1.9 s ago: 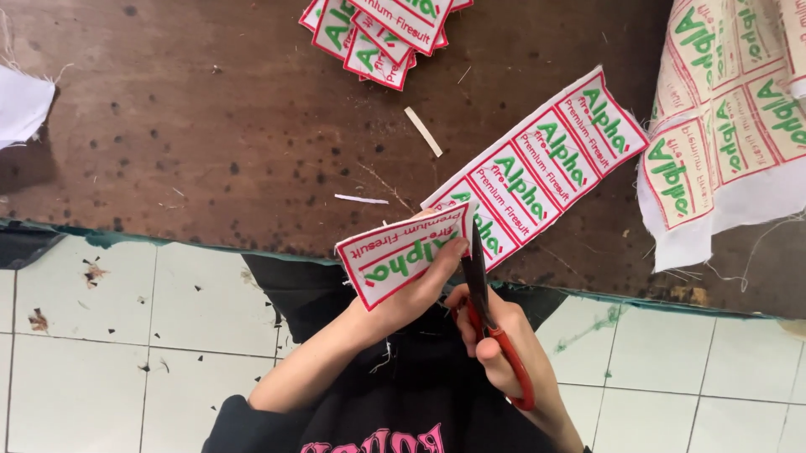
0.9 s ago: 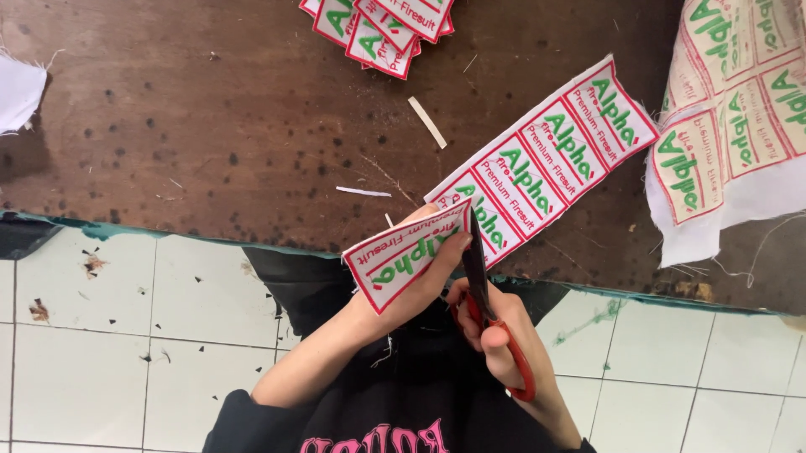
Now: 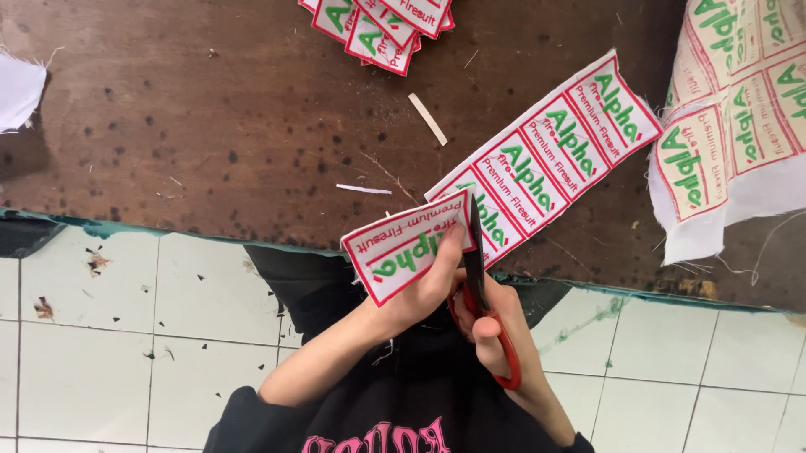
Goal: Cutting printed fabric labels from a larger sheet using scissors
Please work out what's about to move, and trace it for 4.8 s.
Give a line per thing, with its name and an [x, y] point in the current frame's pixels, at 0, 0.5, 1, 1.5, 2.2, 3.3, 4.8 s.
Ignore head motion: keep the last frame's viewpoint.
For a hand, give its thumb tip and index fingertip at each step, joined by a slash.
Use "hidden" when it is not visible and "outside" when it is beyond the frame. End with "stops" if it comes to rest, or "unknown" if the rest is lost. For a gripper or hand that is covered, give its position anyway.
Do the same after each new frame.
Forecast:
red-handled scissors: [480, 299] [479, 300] [476, 294] [478, 294] [492, 296] [488, 315] [481, 306]
single Alpha fabric label: [407, 247] [405, 239] [410, 245] [413, 249] [416, 260] [437, 195] [443, 202]
left hand: [472, 245]/[459, 256] [464, 228]/[473, 229] [469, 237]/[459, 255] [470, 245]/[469, 251] [467, 261]/[477, 255] [461, 235]/[465, 239] [465, 240]/[469, 245]
right hand: [489, 327]/[436, 294] [496, 334]/[433, 292] [492, 323]/[435, 281] [488, 323]/[436, 279] [513, 328]/[474, 320] [504, 352]/[452, 308] [495, 331]/[453, 306]

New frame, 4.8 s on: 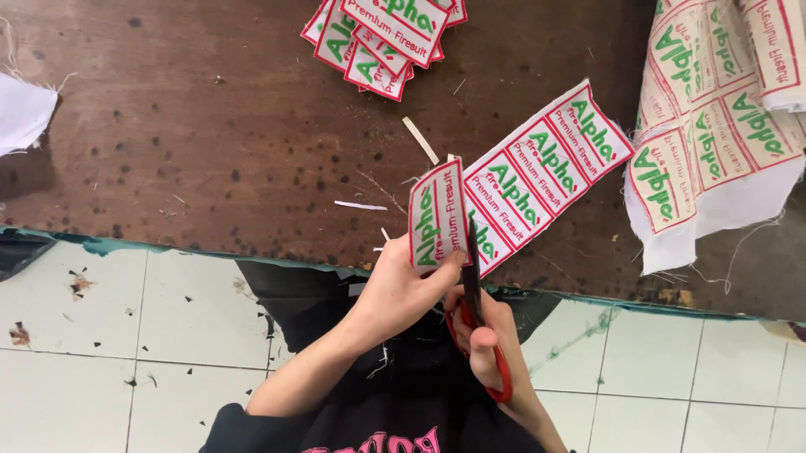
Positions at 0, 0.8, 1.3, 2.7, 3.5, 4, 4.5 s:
single Alpha fabric label: [437, 216] [441, 231] [439, 237] [446, 257] [445, 267] [446, 276] [443, 288]
left hand: [458, 253]/[463, 257] [461, 245]/[454, 259] [460, 250]/[451, 268] [462, 240]/[469, 225] [461, 249]/[469, 239] [465, 259]/[460, 265] [465, 275]/[455, 278]
right hand: [489, 336]/[448, 317] [486, 350]/[450, 316] [490, 354]/[445, 316] [485, 343]/[448, 311] [484, 335]/[430, 287] [487, 334]/[435, 289] [498, 334]/[441, 287]

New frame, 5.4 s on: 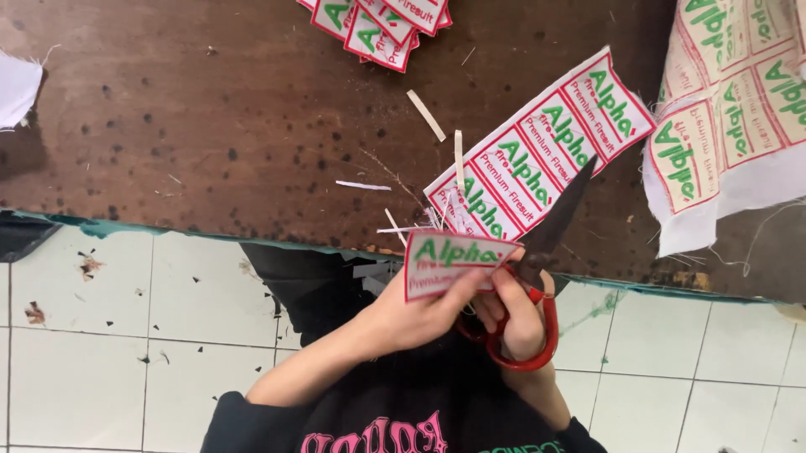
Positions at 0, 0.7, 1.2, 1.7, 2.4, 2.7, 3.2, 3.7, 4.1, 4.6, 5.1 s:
red-handled scissors: [529, 271] [484, 305] [479, 297] [480, 298] [486, 291] [498, 298] [529, 299] [519, 301] [531, 311] [543, 320] [541, 307]
single Alpha fabric label: [453, 264] [411, 236] [399, 236] [411, 235] [418, 223] [405, 55] [423, 18] stops
strip of Alpha labels: [544, 152] [544, 152] [544, 152] [544, 152] [544, 152] [544, 152] [544, 152] [540, 144] [532, 145] stops
left hand: [499, 295]/[516, 261] [459, 236]/[465, 231] [455, 230]/[467, 220] [459, 233]/[469, 238] [456, 235]/[461, 229] [418, 105]/[399, 95] [470, 195]/[433, 164] [438, 191]/[459, 161] [461, 187]/[425, 150] [455, 193]/[430, 156] [473, 226]/[444, 217]
right hand: [501, 269]/[490, 271] [495, 336]/[447, 303] [489, 323]/[450, 310] [491, 329]/[437, 291] [500, 315]/[448, 287] [499, 313]/[461, 290] [530, 299]/[494, 287] [521, 302]/[486, 297] [544, 325]/[507, 325] [553, 321]/[521, 337] [564, 318]/[511, 321]

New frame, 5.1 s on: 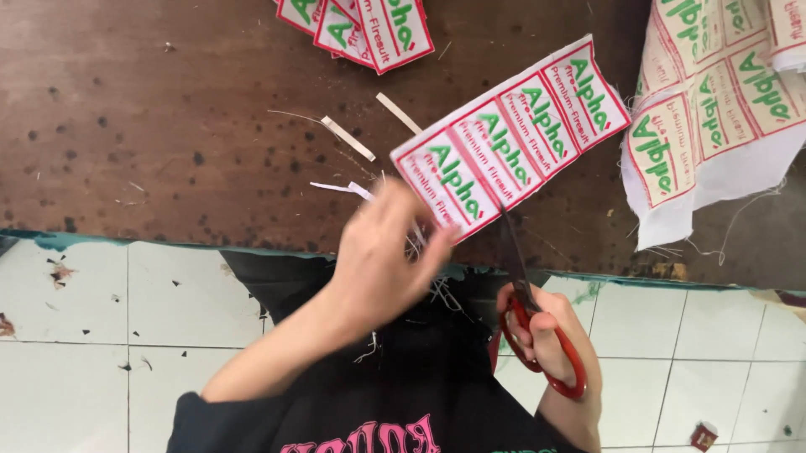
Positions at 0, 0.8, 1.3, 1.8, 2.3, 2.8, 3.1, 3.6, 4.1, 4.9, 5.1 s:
red-handled scissors: [526, 305] [497, 307] [490, 301] [483, 298] [479, 290] [482, 294] [477, 290] [478, 287] [482, 296] [479, 291] [476, 287]
strip of Alpha labels: [511, 138] [497, 158] [498, 160] [496, 158] [499, 161] [503, 173] [500, 171] [501, 176] [507, 198] [514, 207] [514, 204]
left hand: [455, 227]/[425, 219] [465, 228]/[457, 246] [467, 227]/[473, 221] [466, 229]/[472, 215] [467, 234]/[472, 228] [459, 214]/[442, 239] [458, 216]/[443, 238] [457, 223]/[458, 232] [457, 210]/[451, 228] stops
right hand: [549, 317]/[497, 319] [521, 338]/[454, 298] [507, 328]/[455, 299] [504, 320]/[455, 306] [497, 312]/[453, 297] [499, 325]/[448, 298] [494, 312]/[449, 299] [492, 312]/[453, 300] [502, 324]/[445, 298] [492, 321]/[451, 307] [491, 312]/[450, 304]

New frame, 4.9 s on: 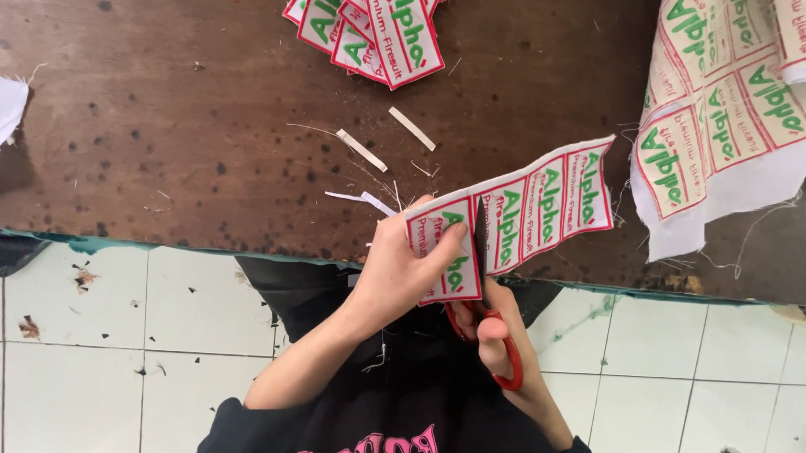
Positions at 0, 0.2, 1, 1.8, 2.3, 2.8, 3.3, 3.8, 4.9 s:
red-handled scissors: [484, 299] [481, 296] [482, 293] [486, 316] [486, 305] [479, 288] [475, 283] [479, 284] [536, 268]
strip of Alpha labels: [519, 219] [519, 215] [520, 217] [518, 214] [540, 203] [539, 199] [540, 204] [548, 208] [526, 208]
left hand: [460, 225]/[456, 238] [460, 224]/[458, 236] [457, 218]/[423, 242] [448, 217]/[433, 235] [454, 220]/[432, 240] [450, 211]/[427, 234] [445, 212]/[438, 224] [452, 223]/[446, 233] [486, 324]/[495, 272]
right hand: [496, 328]/[457, 316] [495, 320]/[456, 314] [486, 320]/[472, 324] [514, 340]/[448, 323] [502, 326]/[469, 328] [492, 317]/[436, 290] [497, 312]/[440, 292] [518, 320]/[459, 310] [506, 268]/[506, 256]

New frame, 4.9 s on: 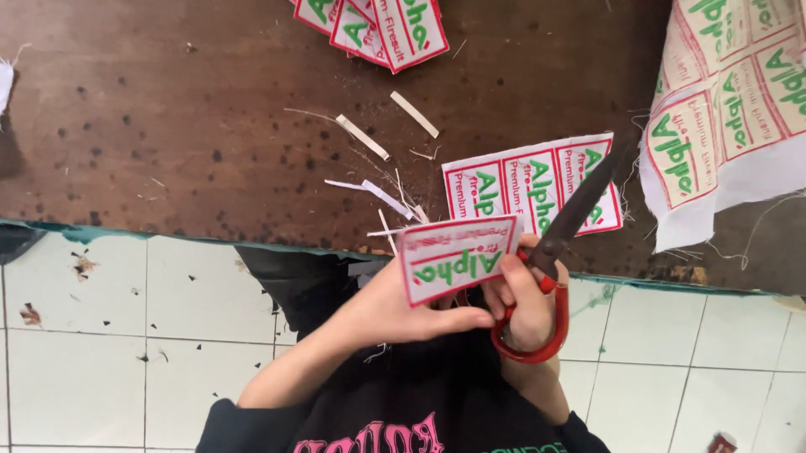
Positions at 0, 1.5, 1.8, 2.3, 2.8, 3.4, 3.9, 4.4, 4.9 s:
red-handled scissors: [542, 258] [481, 316] [483, 303] [478, 313] [478, 339] [482, 310] [483, 300] [493, 302] [484, 324]
single Alpha fabric label: [458, 258] [411, 252] [411, 249] [414, 271] [417, 295] [418, 286] [421, 290] [424, 293] [437, 239]
left hand: [491, 315]/[500, 262] [456, 258]/[447, 279] [469, 248]/[461, 275] [473, 274]/[454, 286] [472, 287]/[455, 308] [455, 268]/[445, 287] [477, 283]/[469, 298] [469, 286]/[462, 299] [457, 263]/[463, 262]
right hand: [511, 257]/[510, 245] [497, 349]/[444, 308] [495, 329]/[446, 309] [489, 342]/[450, 317] [486, 378]/[442, 330] [492, 338]/[450, 315] [500, 327]/[444, 298] [513, 327]/[469, 320] [506, 353]/[445, 305]

